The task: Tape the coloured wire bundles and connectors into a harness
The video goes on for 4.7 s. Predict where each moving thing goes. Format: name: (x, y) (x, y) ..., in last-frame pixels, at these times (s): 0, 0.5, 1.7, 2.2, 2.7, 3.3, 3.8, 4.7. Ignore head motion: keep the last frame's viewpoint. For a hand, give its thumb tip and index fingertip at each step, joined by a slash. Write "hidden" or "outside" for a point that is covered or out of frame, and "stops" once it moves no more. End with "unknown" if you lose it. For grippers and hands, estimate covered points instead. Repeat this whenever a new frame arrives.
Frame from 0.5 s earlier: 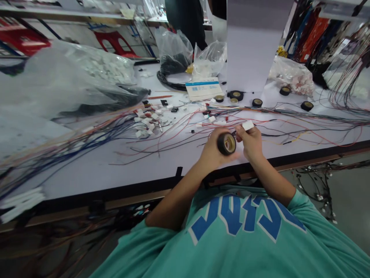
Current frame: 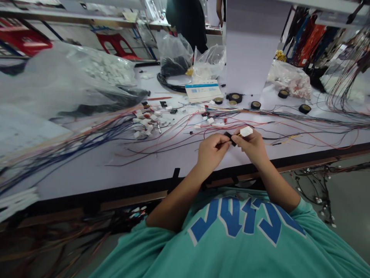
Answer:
white connector with yellow and black wires: (246, 131) (246, 133) (255, 134) (262, 129) (266, 134) (267, 130) (270, 133) (276, 134)
black tape roll: (229, 138) (222, 131) (221, 126) (230, 135) (224, 127) (229, 126) (216, 119) (221, 117)
left hand: (229, 142)/(228, 145) (231, 131)/(229, 137) (230, 128)/(226, 131) (235, 142)/(231, 138) (234, 128)/(227, 124) (230, 135)/(228, 137) (228, 117)/(228, 121) (230, 122)/(224, 117)
right hand: (229, 137)/(234, 137) (230, 136)/(234, 140) (229, 136)/(235, 138) (235, 132)/(244, 133) (233, 131)/(239, 135) (232, 129)/(239, 132) (229, 126)/(235, 130) (230, 122)/(234, 126)

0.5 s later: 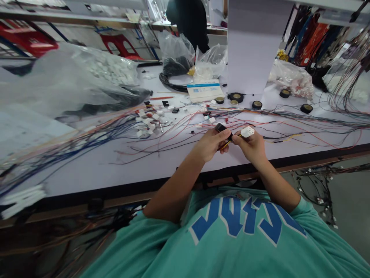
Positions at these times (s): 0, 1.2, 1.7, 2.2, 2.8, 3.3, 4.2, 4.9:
white connector with yellow and black wires: (247, 133) (256, 134) (263, 129) (266, 134) (268, 130) (271, 132) (277, 133) (273, 132)
black tape roll: (223, 130) (222, 125) (231, 134) (225, 127) (230, 126) (217, 119) (222, 117) (225, 121)
left hand: (232, 131)/(230, 136) (231, 127)/(227, 131) (236, 142)/(232, 137) (235, 128)/(228, 124) (231, 135)/(229, 136) (229, 117)/(229, 121) (231, 121)/(225, 116) (230, 126)/(227, 130)
right hand: (231, 136)/(235, 140) (230, 136)/(236, 138) (236, 131)/(245, 133) (234, 130)/(240, 135) (233, 128)/(240, 132) (230, 125)/(235, 130) (231, 122)/(235, 126) (225, 124)/(232, 125)

